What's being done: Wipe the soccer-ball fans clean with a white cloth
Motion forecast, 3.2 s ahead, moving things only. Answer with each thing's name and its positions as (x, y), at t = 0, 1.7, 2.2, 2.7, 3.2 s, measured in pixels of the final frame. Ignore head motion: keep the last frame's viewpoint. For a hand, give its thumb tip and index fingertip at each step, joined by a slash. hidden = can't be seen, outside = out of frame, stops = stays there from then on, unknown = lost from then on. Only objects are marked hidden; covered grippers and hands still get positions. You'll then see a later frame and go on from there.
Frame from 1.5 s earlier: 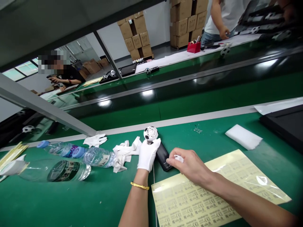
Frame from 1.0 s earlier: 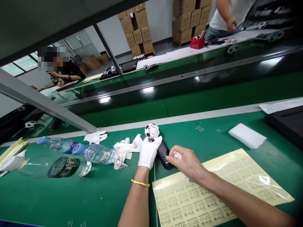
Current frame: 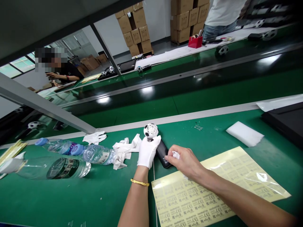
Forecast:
soccer-ball fan with black handle: (157, 144) (159, 138) (173, 131) (185, 136) (180, 132)
white wiping cloth: (176, 155) (190, 168) (212, 111) (203, 122) (191, 111)
right hand: (168, 156)/(171, 160) (171, 144)/(173, 154) (197, 106)/(187, 112) (176, 105)/(168, 109) (190, 89)/(183, 93)

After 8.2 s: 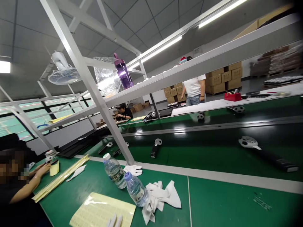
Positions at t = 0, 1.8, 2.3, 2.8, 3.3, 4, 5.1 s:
soccer-ball fan with black handle: (156, 148) hidden (253, 217) (271, 221) (263, 212) (263, 222) (265, 214)
white wiping cloth: hidden hidden (237, 195) (291, 214) (274, 216) hidden hidden
white sponge block: hidden outside outside outside outside outside (287, 209)

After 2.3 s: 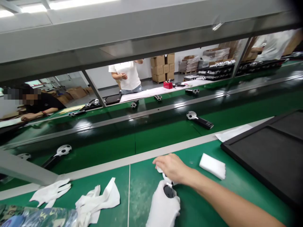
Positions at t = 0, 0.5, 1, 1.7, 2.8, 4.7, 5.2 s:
soccer-ball fan with black handle: (169, 189) (175, 194) (171, 192) (173, 192) (174, 185) (152, 132) (157, 128)
soccer-ball fan with black handle: (56, 158) (56, 158) (56, 158) (56, 158) (56, 158) (56, 158) (109, 139)
white wiping cloth: (162, 172) (186, 175) (179, 180) hidden hidden hidden hidden
white sponge block: (213, 166) (213, 166) (213, 166) (211, 161) (185, 169) hidden hidden
left hand: (181, 200)/(175, 193) (176, 187)/(182, 198) (176, 186)/(174, 191) (169, 197)/(157, 175) (173, 192)/(164, 179) (153, 135)/(141, 130) (112, 147)/(106, 139)
right hand: (157, 167)/(154, 171) (168, 155)/(161, 156) (167, 153)/(162, 155) (212, 167)/(205, 158) (187, 178)/(177, 176) unknown

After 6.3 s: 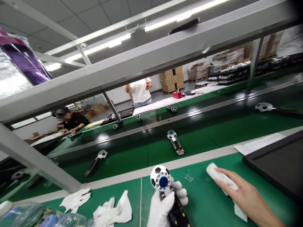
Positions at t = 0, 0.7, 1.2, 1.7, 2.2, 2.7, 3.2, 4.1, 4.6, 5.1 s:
soccer-ball fan with black handle: (169, 197) outside (161, 211) (171, 191) (177, 197) (181, 197) (183, 197) (189, 201) (189, 202) (192, 206)
white wiping cloth: (240, 211) (240, 210) (242, 210) (240, 220) hidden hidden hidden (223, 216) (223, 213) (227, 213)
white sponge block: (221, 177) (222, 179) (223, 179) (220, 183) (195, 179) (198, 177) (222, 176) (235, 184) stops
left hand: (173, 192)/(175, 183) (176, 217)/(182, 205) (172, 198)/(167, 181) (173, 193)/(169, 183) (177, 197)/(176, 193) (179, 196)/(177, 197) (176, 192)/(172, 187) (182, 199)/(177, 191) stops
right hand: (219, 180)/(216, 171) (220, 179)/(218, 171) (220, 179)/(219, 172) (218, 187)/(211, 175) (203, 189)/(186, 180) (204, 190)/(186, 180) (224, 182)/(213, 171) (195, 198)/(183, 181) (197, 200)/(183, 181) (201, 201)/(184, 184)

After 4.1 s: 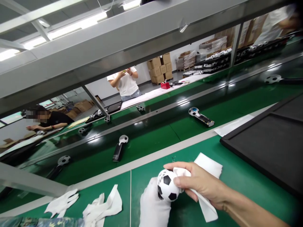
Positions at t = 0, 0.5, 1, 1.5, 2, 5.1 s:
soccer-ball fan with black handle: (167, 189) (168, 189) (170, 191) (173, 190) (172, 188) (166, 195)
white wiping cloth: (199, 194) (200, 192) (203, 191) (200, 190) (199, 187) (171, 183)
left hand: (167, 185)/(162, 179) (167, 185)/(163, 178) (168, 185)/(164, 180) (172, 185)/(168, 184) (172, 186)/(173, 186) (165, 194)/(169, 193)
right hand: (175, 184)/(166, 169) (177, 185)/(166, 169) (181, 185)/(167, 172) (181, 190)/(168, 171) (182, 188)/(169, 169) (156, 166)/(150, 167)

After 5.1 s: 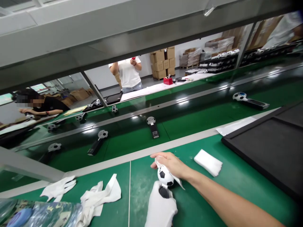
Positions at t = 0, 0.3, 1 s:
soccer-ball fan with black handle: (165, 185) (164, 194) (161, 195)
white wiping cloth: (171, 175) (153, 175) (169, 182)
left hand: (165, 185)/(167, 184) (165, 184)/(170, 184) (162, 191)/(169, 192)
right hand: (157, 158)/(150, 159) (155, 174)/(147, 173) (154, 163)/(146, 162)

